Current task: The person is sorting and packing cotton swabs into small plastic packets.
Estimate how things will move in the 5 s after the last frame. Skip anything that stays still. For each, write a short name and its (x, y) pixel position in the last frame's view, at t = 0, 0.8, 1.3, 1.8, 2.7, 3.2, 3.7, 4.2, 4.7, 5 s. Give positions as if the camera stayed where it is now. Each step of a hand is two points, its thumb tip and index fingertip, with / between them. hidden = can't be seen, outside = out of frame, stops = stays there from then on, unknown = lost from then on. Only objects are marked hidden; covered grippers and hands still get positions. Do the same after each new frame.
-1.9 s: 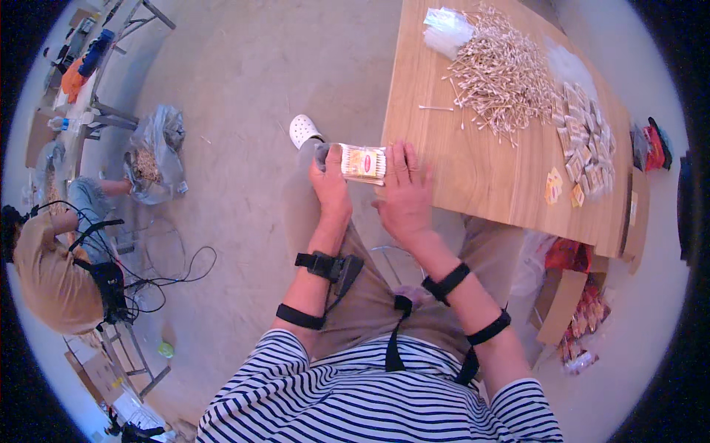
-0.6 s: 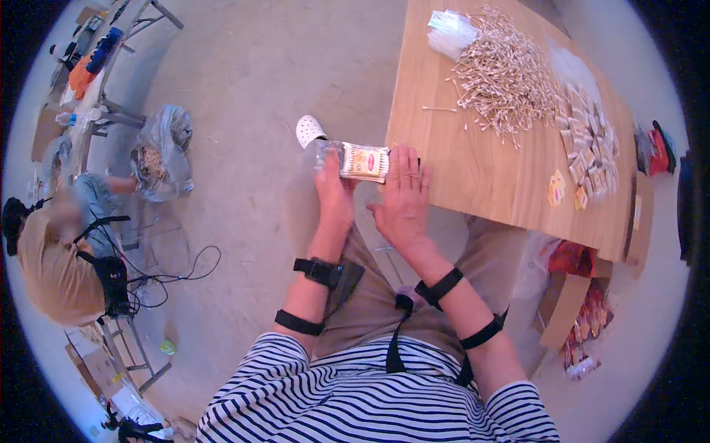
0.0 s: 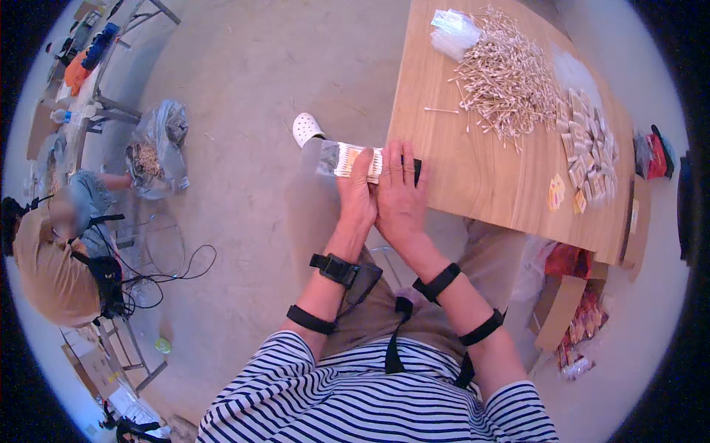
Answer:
clear packet of cotton swabs with yellow label: (355, 162) (350, 163) (342, 162) (304, 165) (406, 224) (466, 238) (455, 224) (453, 219) (464, 230) (457, 226)
left hand: (363, 152)/(364, 149) (354, 148)/(350, 149) (351, 150)/(351, 148) (313, 152)/(317, 148) (436, 231)/(422, 201) (490, 251)/(483, 209) (475, 213)/(473, 195) (458, 196)/(460, 181) (472, 212)/(475, 197) (465, 217)/(467, 196)
right hand: (378, 187)/(389, 150) (379, 188)/(381, 150) (365, 182)/(365, 149) (330, 180)/(322, 148) (450, 237)/(456, 237) (503, 254)/(498, 256) (477, 253)/(475, 252) (486, 249)/(479, 245) (486, 249)/(482, 247) (489, 242)/(486, 240)

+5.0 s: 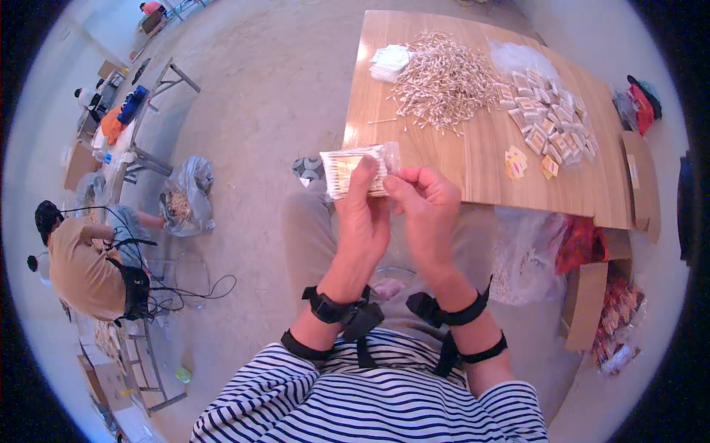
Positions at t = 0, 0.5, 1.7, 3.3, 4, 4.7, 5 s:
clear packet of cotton swabs with yellow label: (358, 172) (389, 203) (398, 216) (401, 215) (407, 223) (403, 214) (410, 224)
left hand: (356, 160)/(368, 154) (390, 197)/(390, 160) (395, 204)/(391, 191) (401, 209)/(396, 194) (412, 235)/(416, 221) (407, 225)/(408, 216) (416, 235)/(416, 225)
right hand: (390, 180)/(392, 182) (414, 207)/(419, 202) (422, 204)/(428, 204) (420, 210)/(424, 211) (422, 199)/(428, 199) (434, 212)/(443, 211) (422, 203)/(430, 205)

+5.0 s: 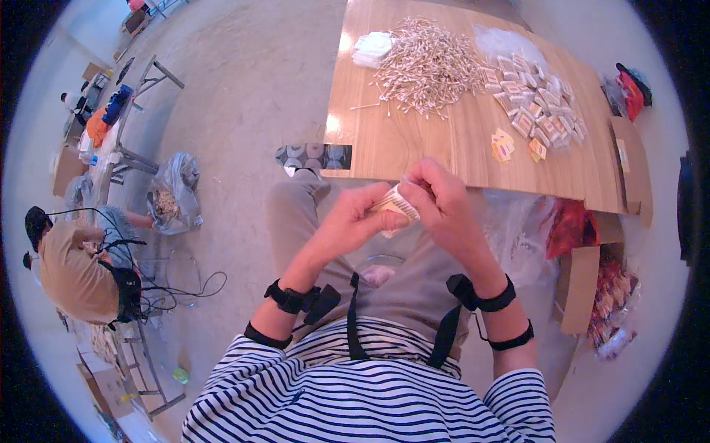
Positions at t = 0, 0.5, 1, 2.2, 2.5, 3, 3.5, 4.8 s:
clear packet of cotton swabs with yellow label: (395, 208) (401, 213) (441, 161) (434, 172) (426, 172) (422, 170) (421, 167) (533, 91)
left hand: (402, 219)/(402, 209) (406, 218)/(411, 207) (392, 189)/(389, 176) (414, 140)/(419, 165) (409, 141)/(414, 164) (395, 130)/(406, 153) (411, 150)/(408, 147) (353, 87)/(349, 75)
right hand: (406, 186)/(415, 187) (409, 185)/(414, 186) (441, 142)/(444, 139) (459, 143)/(456, 153) (453, 142)/(452, 155) (457, 141)/(454, 156) (451, 145)/(446, 157) (554, 97)/(556, 102)

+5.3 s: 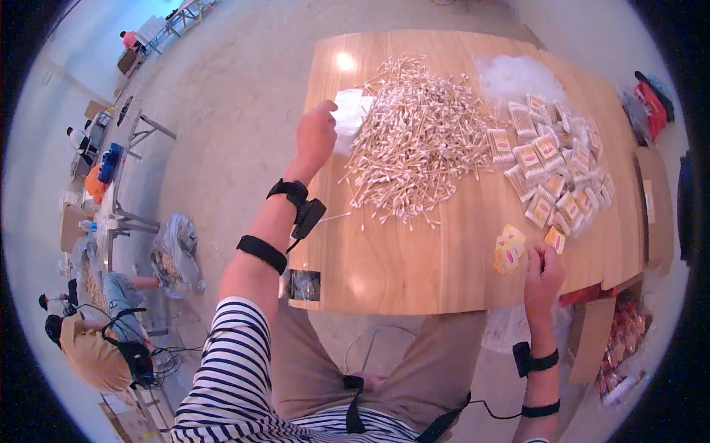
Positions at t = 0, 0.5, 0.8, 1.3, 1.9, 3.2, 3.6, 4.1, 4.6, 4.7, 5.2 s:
small empty clear plastic bag: (348, 107) (331, 197) (360, 225) (352, 252) (300, 257) (265, 288) (269, 296) (266, 296) (283, 329) (284, 339) (276, 334)
small bunch of clear plastic bags: hidden hidden hidden hidden (331, 117) (376, 105) (378, 84) stops
left hand: (328, 124)/(334, 109) (333, 182)/(325, 175) (357, 223)/(349, 220) (356, 260)/(351, 238) (295, 261)/(294, 269) (267, 298)/(271, 304) (271, 305)/(274, 310) (271, 307)/(275, 313) (289, 342)/(291, 342) (287, 344)/(287, 341) (281, 343)/(278, 336)
right hand: (535, 252)/(536, 252) (439, 256)/(439, 245) (369, 257)/(378, 221) (364, 257)/(361, 243) (363, 237)/(366, 227) (389, 103)/(392, 98) (393, 101)/(398, 105) (270, 294)/(274, 283) (269, 303)/(276, 298) (263, 312)/(271, 307) (261, 315)/(270, 312)

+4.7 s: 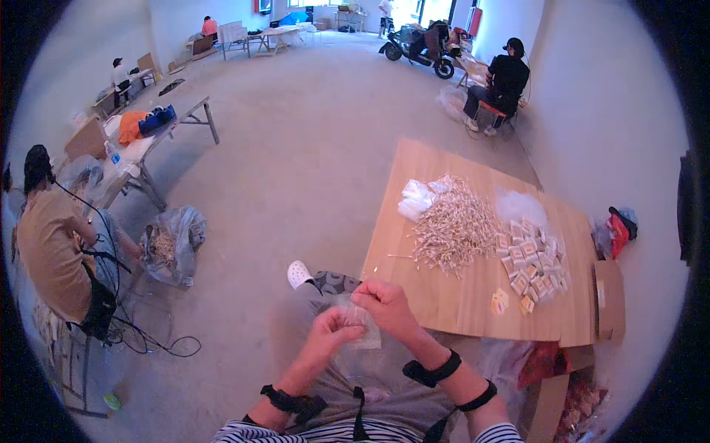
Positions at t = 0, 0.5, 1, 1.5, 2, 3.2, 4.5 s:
small empty clear plastic bag: (361, 322) (350, 319) (306, 293) (289, 281) (305, 287) (313, 288) (299, 272)
left hand: (361, 327)/(360, 325) (351, 328)/(349, 323) (320, 312)/(318, 310) (300, 282)/(298, 289) (312, 288)/(308, 284) (327, 297)/(325, 300) (307, 272)/(307, 280)
right hand: (356, 294)/(359, 294) (346, 300)/(350, 301) (355, 289)/(359, 292) (369, 301)/(373, 306) (362, 300)/(368, 303) (338, 297)/(343, 303) (365, 300)/(368, 303)

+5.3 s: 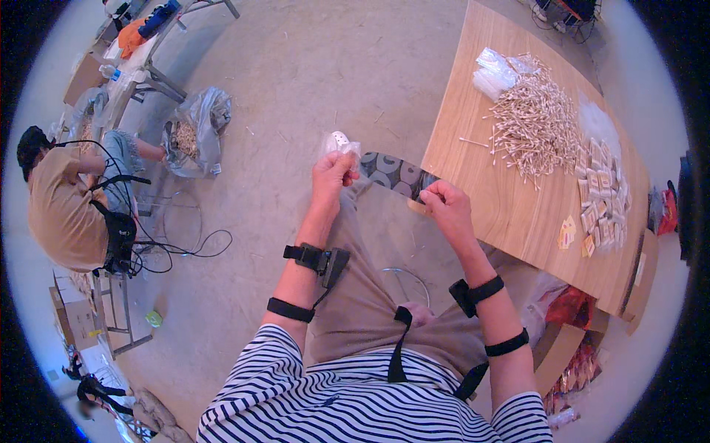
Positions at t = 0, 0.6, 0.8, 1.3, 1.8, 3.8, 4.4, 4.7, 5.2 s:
small empty clear plastic bag: (342, 152) (350, 152) (356, 156) (388, 169) stops
few wooden cotton swabs: hidden hidden hidden hidden hidden (486, 179) (490, 190) (484, 193) (473, 198)
left hand: (351, 152)/(352, 165) (365, 159)/(361, 167) (373, 163)/(366, 170) (403, 176)/(393, 176) (394, 174)/(389, 174) (459, 254)/(480, 201) unknown
right hand: (423, 195)/(426, 197) (423, 194)/(426, 198) (422, 194)/(426, 198) (422, 194)/(425, 197) (446, 176)/(452, 168) (495, 193)/(497, 191) (503, 200)/(503, 196) (496, 203)/(493, 200) (526, 185)/(530, 183)

